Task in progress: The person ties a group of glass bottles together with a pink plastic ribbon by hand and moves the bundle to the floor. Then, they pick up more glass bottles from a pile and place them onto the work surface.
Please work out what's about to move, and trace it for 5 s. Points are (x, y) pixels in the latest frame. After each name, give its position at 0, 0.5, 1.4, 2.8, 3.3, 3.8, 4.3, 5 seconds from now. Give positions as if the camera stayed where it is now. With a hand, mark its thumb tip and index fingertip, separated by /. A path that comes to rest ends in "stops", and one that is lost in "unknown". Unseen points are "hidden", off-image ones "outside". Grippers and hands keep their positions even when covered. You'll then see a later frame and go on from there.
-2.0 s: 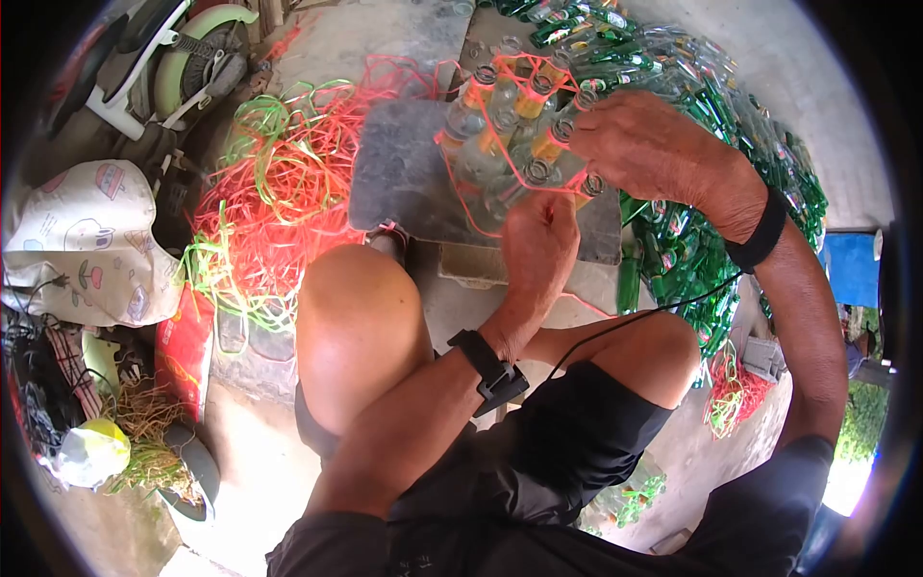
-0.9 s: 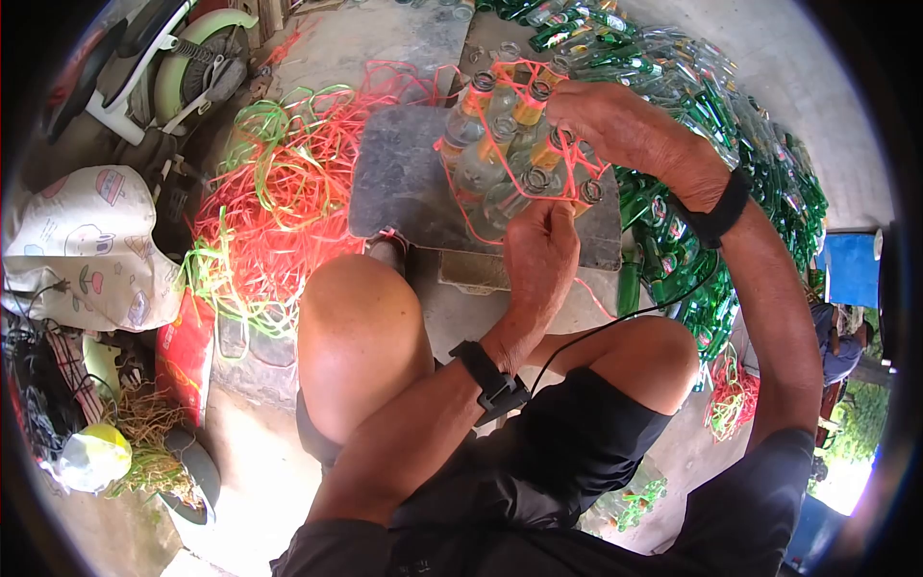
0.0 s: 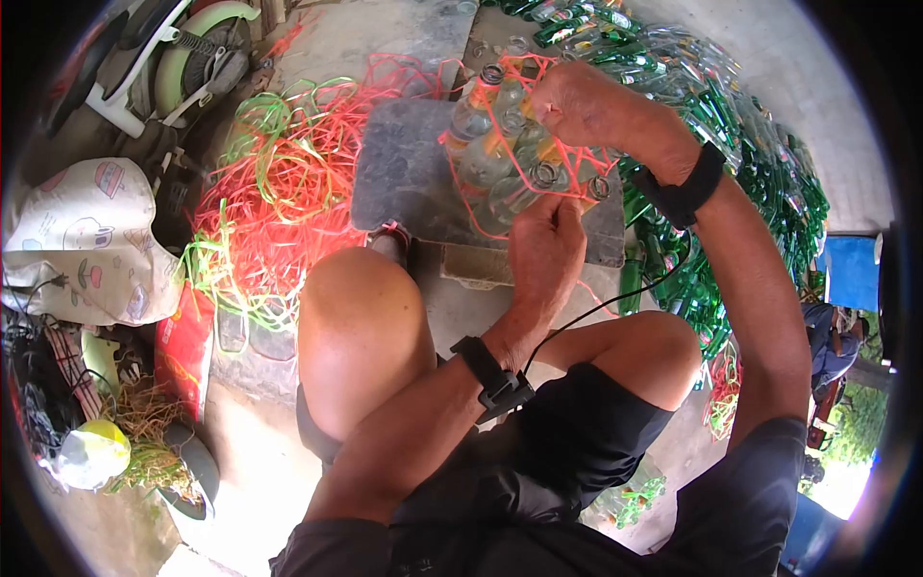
bundle of clear glass bottles: (522, 143) (524, 142) (533, 143) (554, 139) (566, 148) (571, 145) (559, 141) (553, 141)
pink plastic ribbon: (568, 185) (564, 189) (543, 194) (535, 195) (556, 190) (563, 167) (540, 146) (522, 146)
left hand: (570, 199)/(577, 204) (563, 210)/(572, 219) (541, 212)/(553, 216) (534, 211)/(537, 225) (543, 195)/(533, 200) (560, 148)/(546, 153) (544, 145)/(529, 145) (523, 152)/(516, 151)
right hand: (556, 115)/(563, 112) (550, 118)/(567, 118) (568, 140)/(565, 116) (584, 185)/(584, 127) (572, 183)/(582, 131) stops

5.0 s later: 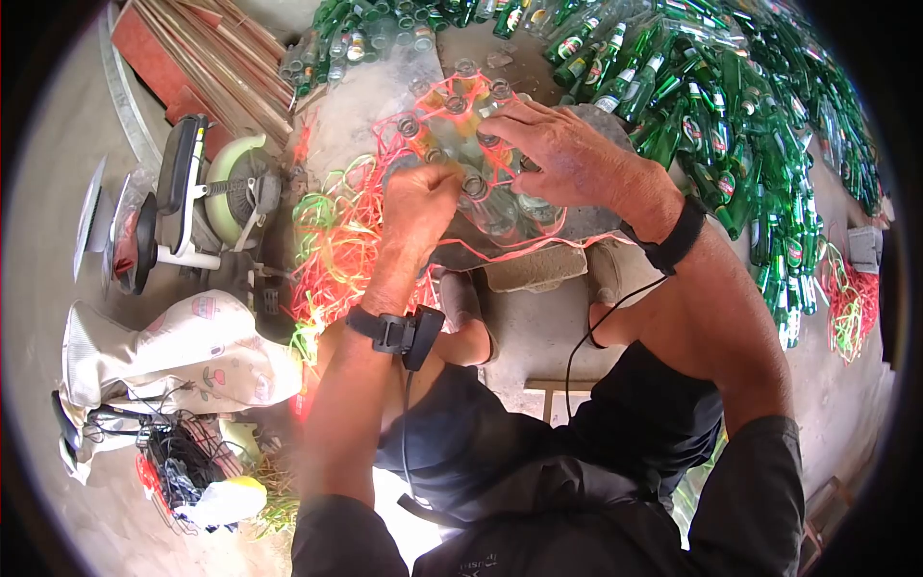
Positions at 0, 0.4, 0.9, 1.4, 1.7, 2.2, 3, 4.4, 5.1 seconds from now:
bundle of clear glass bottles: (476, 153) (477, 159) (470, 162) (479, 159) (481, 159) (484, 166) (481, 171) (486, 152) (474, 165)
pink plastic ribbon: (459, 170) (455, 183) (450, 192) (461, 189) (496, 191) (523, 188) (513, 194) (511, 201) (517, 190)
left hand: (459, 176)/(460, 176) (457, 184)/(448, 178) (455, 189)/(462, 187) (466, 190)/(479, 193) (503, 195)/(519, 203) (529, 191)/(538, 179) (523, 197)/(530, 194) (513, 196)/(514, 222) (527, 185)/(544, 206)
right hand: (510, 182)/(487, 131) (527, 176)/(496, 132) (529, 185)/(523, 155) (538, 171)/(529, 141) (563, 150)/(537, 123) (576, 132)/(545, 111) (557, 124)/(527, 112) (535, 189)/(536, 179) (539, 155)/(539, 159)

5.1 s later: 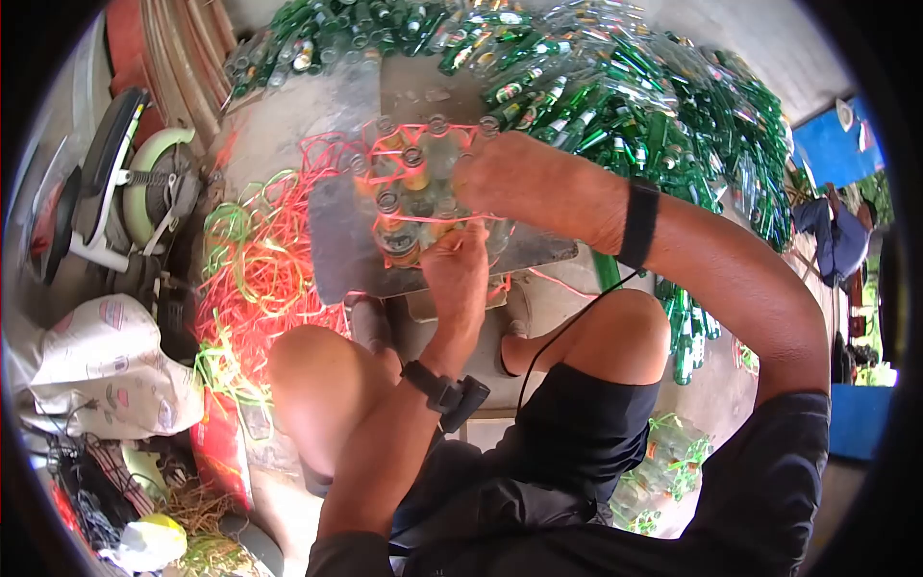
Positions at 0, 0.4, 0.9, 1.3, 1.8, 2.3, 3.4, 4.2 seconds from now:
pink plastic ribbon: (467, 219) (475, 214) (479, 212) (478, 210) (474, 210) (476, 211) (464, 226) (440, 230)
left hand: (475, 216)/(487, 237) (476, 215)/(490, 232) (475, 217)/(481, 252) (475, 218)/(482, 252) (477, 221)/(486, 245) (476, 223)/(491, 237) (459, 243)/(474, 248) (441, 242)/(450, 250)
right hand: (496, 189)/(495, 193) (511, 173)/(496, 168) (497, 175)/(507, 168) (490, 160)/(503, 144) (460, 157)/(467, 146) (453, 154)/(455, 142) (458, 141)/(462, 152) (471, 218)/(475, 204)

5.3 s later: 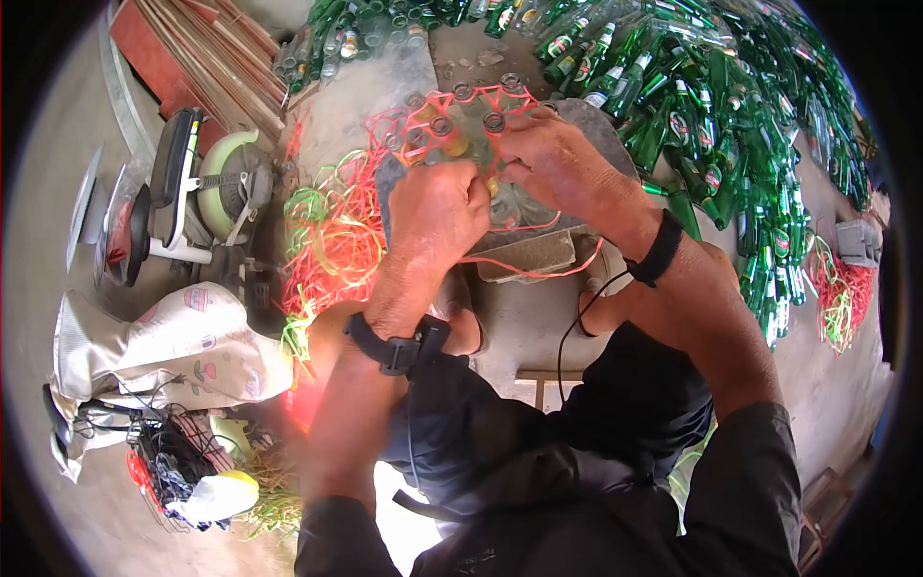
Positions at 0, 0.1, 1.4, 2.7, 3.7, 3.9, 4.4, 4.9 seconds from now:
pink plastic ribbon: (483, 173) (485, 168) (460, 162) (460, 191) (461, 180) stops
left hand: (471, 178)/(465, 189) (473, 166)/(465, 176) (456, 162)/(456, 156) (457, 201)/(459, 197) (462, 180)/(467, 182) stops
right hand: (511, 172)/(508, 160) (511, 171)/(506, 159) (516, 181)/(509, 167) (510, 177)/(515, 164) (479, 176)/(469, 175) (473, 182)/(471, 182) (483, 166)/(482, 159) (490, 139)/(467, 139)

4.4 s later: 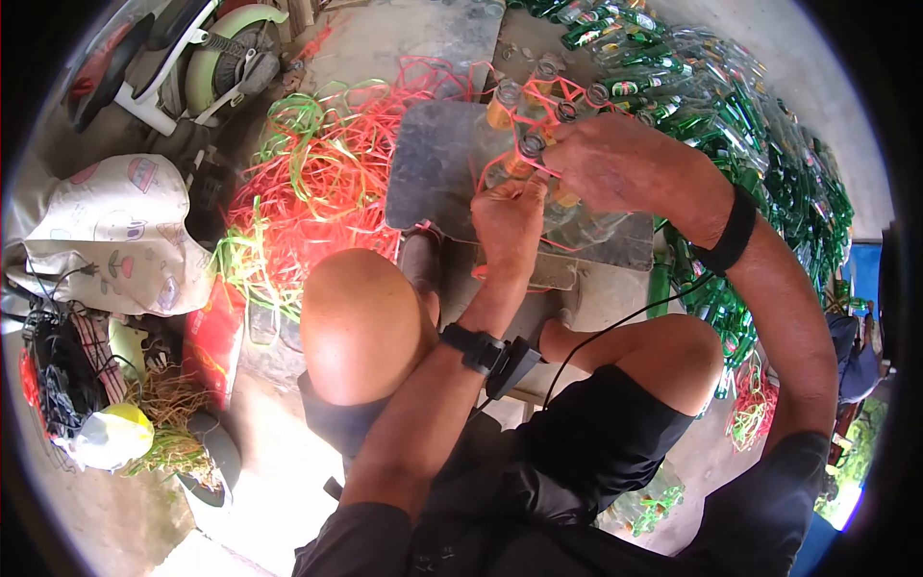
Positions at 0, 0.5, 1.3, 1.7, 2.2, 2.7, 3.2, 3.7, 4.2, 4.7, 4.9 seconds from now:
bundle of clear glass bottles: (555, 162) (556, 161) (567, 155) (567, 152) (565, 154) (558, 153) (566, 156) (580, 160) (586, 167) stops
pink plastic ribbon: (545, 173) (552, 172) (560, 166) (560, 167) (559, 171) (544, 176) (537, 176) (545, 178) (571, 202) stops
left hand: (540, 172)/(541, 189) (546, 171)/(547, 186) (553, 173)/(557, 190) (551, 173)/(557, 190) (548, 174)/(557, 186) (532, 191)/(546, 202) (532, 181)/(534, 214) (539, 185)/(548, 193) (568, 220)/(576, 224) (569, 219)/(578, 230) (566, 221)/(572, 234)
right hand: (581, 176)/(584, 170) (603, 157)/(585, 144) (591, 96)/(599, 95) (566, 96)/(573, 87) (563, 96)/(562, 99) (570, 94)/(565, 84) (610, 210)/(622, 180) (627, 212)/(623, 183) (651, 189)/(643, 171) stops

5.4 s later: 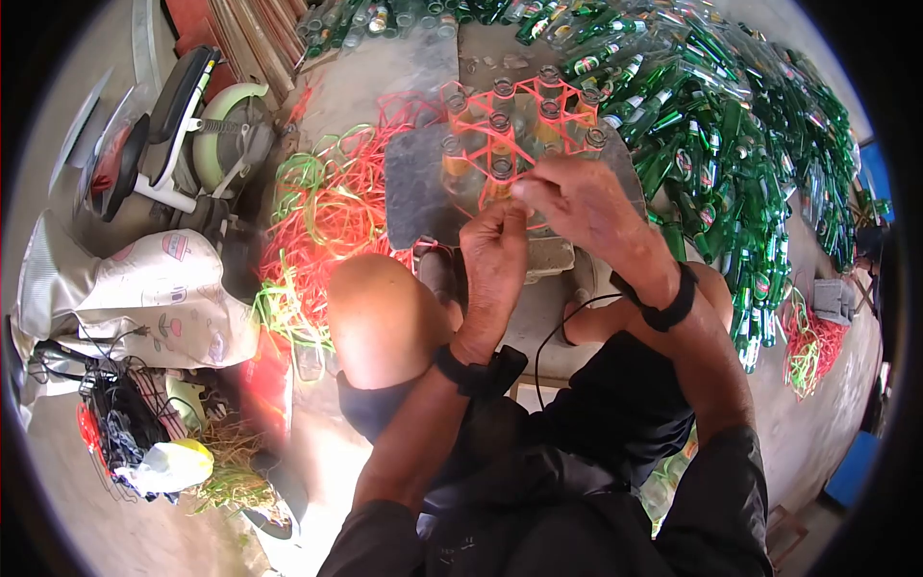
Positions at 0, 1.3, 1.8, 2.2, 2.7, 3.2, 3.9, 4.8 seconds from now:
pink plastic ribbon: (516, 196) (525, 188) (530, 183) (524, 170) (528, 165) (535, 156) (517, 148) (511, 146)
left hand: (519, 207)/(527, 213) (514, 172)/(516, 160) (508, 178)/(515, 155) (510, 174)/(508, 149) (516, 164)/(511, 148) (504, 156)/(504, 153) (512, 153)/(516, 162) (507, 156)/(512, 170)
right hand: (531, 184)/(546, 182) (528, 197)/(533, 205) (527, 184)/(529, 191) (523, 155)/(534, 162) (529, 150)/(532, 154) (564, 160)/(571, 162) (531, 120)/(542, 119) (523, 141)/(528, 143)

